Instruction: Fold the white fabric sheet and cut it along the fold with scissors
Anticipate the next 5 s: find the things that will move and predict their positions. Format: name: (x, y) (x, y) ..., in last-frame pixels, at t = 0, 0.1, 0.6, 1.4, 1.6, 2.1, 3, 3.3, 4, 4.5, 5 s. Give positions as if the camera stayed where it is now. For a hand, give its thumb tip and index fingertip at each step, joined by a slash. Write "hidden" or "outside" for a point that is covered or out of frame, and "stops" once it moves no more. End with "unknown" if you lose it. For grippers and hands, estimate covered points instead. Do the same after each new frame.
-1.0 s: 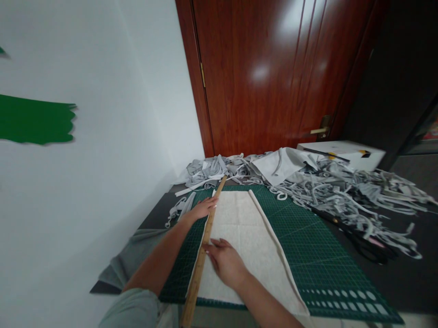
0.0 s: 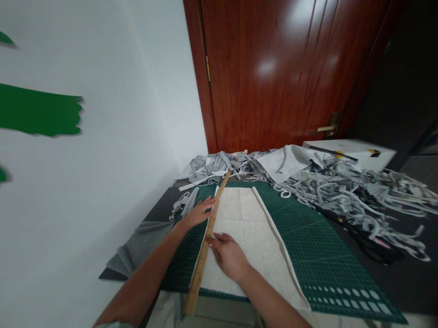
left hand: (214, 212)/(218, 202) (212, 227)/(217, 217) (208, 255)/(216, 231) (209, 257)/(215, 231) unknown
right hand: (213, 246)/(204, 241) (213, 246)/(204, 242) (213, 246)/(206, 242) (217, 244)/(210, 241) (217, 243)/(210, 241) (217, 241)/(211, 239) (283, 249)/(272, 238) (289, 250)/(277, 239) (290, 253)/(278, 242) (273, 236)/(260, 230) (217, 198)/(215, 200)

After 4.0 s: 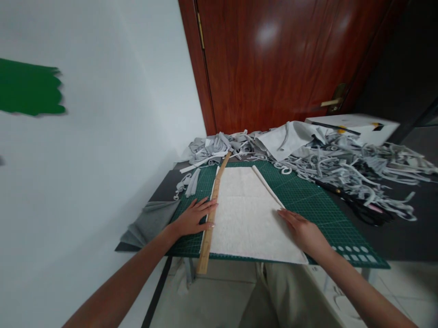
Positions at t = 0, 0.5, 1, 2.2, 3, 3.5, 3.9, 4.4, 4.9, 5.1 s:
right hand: (288, 222)/(277, 213) (274, 208)/(261, 204) (217, 177)/(216, 179) (217, 181)/(214, 183) stops

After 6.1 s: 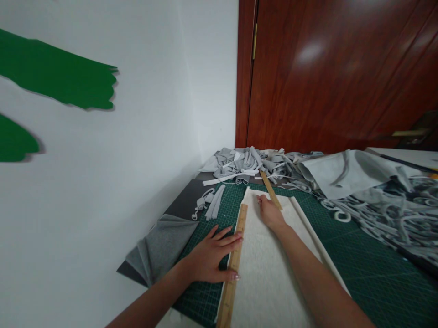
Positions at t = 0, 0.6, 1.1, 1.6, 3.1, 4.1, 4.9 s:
wooden ruler: (234, 259) (235, 259) (235, 260) (234, 270) (235, 272) stops
right hand: (259, 201)/(257, 201) (244, 196)/(241, 197) (244, 196)/(240, 195) (242, 213)/(241, 215) (224, 258)/(226, 260) (219, 303)/(217, 307) (218, 299)/(219, 300)

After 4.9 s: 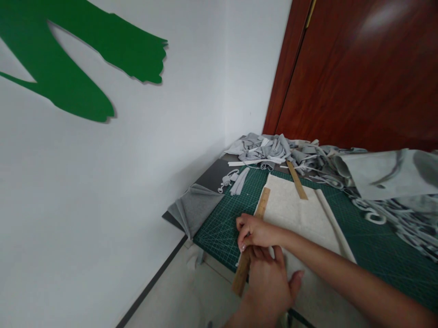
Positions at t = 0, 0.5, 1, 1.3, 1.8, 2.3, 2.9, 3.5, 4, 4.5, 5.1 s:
left hand: (299, 273)/(272, 248) (296, 270)/(271, 243) (291, 269)/(268, 244) (287, 264)/(267, 245) (287, 263)/(267, 245) (286, 262)/(267, 246) (284, 259)/(266, 243) (283, 258)/(266, 243) (281, 258)/(265, 243) (279, 255)/(266, 241) (279, 256)/(265, 239)
right hand: (238, 250)/(238, 251) (242, 231)/(243, 233) (248, 213)/(249, 216) (249, 222)/(249, 225) (246, 224)/(247, 228) (249, 215)/(249, 219) (250, 213)/(250, 218) (253, 210)/(252, 214) (255, 209)/(253, 213) (253, 208)/(253, 212) (259, 191)/(258, 193)

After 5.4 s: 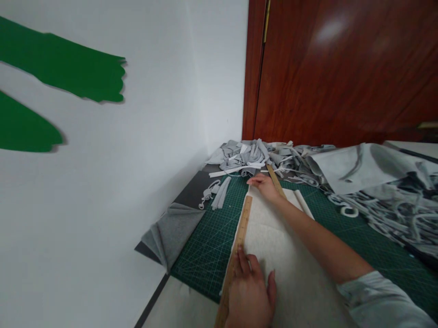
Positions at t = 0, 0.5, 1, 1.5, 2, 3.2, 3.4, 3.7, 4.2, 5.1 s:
wooden ruler: (237, 253) (236, 249) (237, 250) (238, 242) (240, 241) (246, 223) stops
left hand: (265, 272)/(251, 257) (244, 269)/(247, 256) (240, 230)/(251, 229) (247, 189)/(252, 186) (245, 190)/(250, 185) (246, 191)/(251, 185) (245, 191)/(251, 185) (246, 191)/(251, 185) (248, 181)/(254, 176) (247, 189)/(251, 182)
right hand: (248, 183)/(246, 185) (254, 200)/(251, 201) (252, 204)/(248, 204) (251, 203)/(248, 203) (252, 204)/(248, 203) (252, 186)/(252, 185) stops

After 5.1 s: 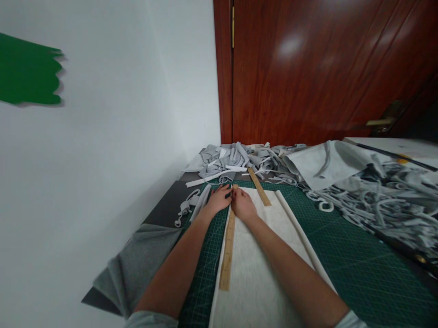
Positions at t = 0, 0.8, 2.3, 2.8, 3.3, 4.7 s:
wooden ruler: (229, 234) (231, 232) (231, 234) (230, 235) (228, 235) (230, 214)
left hand: (230, 197)/(234, 189) (227, 202)/(230, 193) (239, 265)/(238, 249) (229, 267)/(233, 247) (229, 270)/(231, 245) unknown

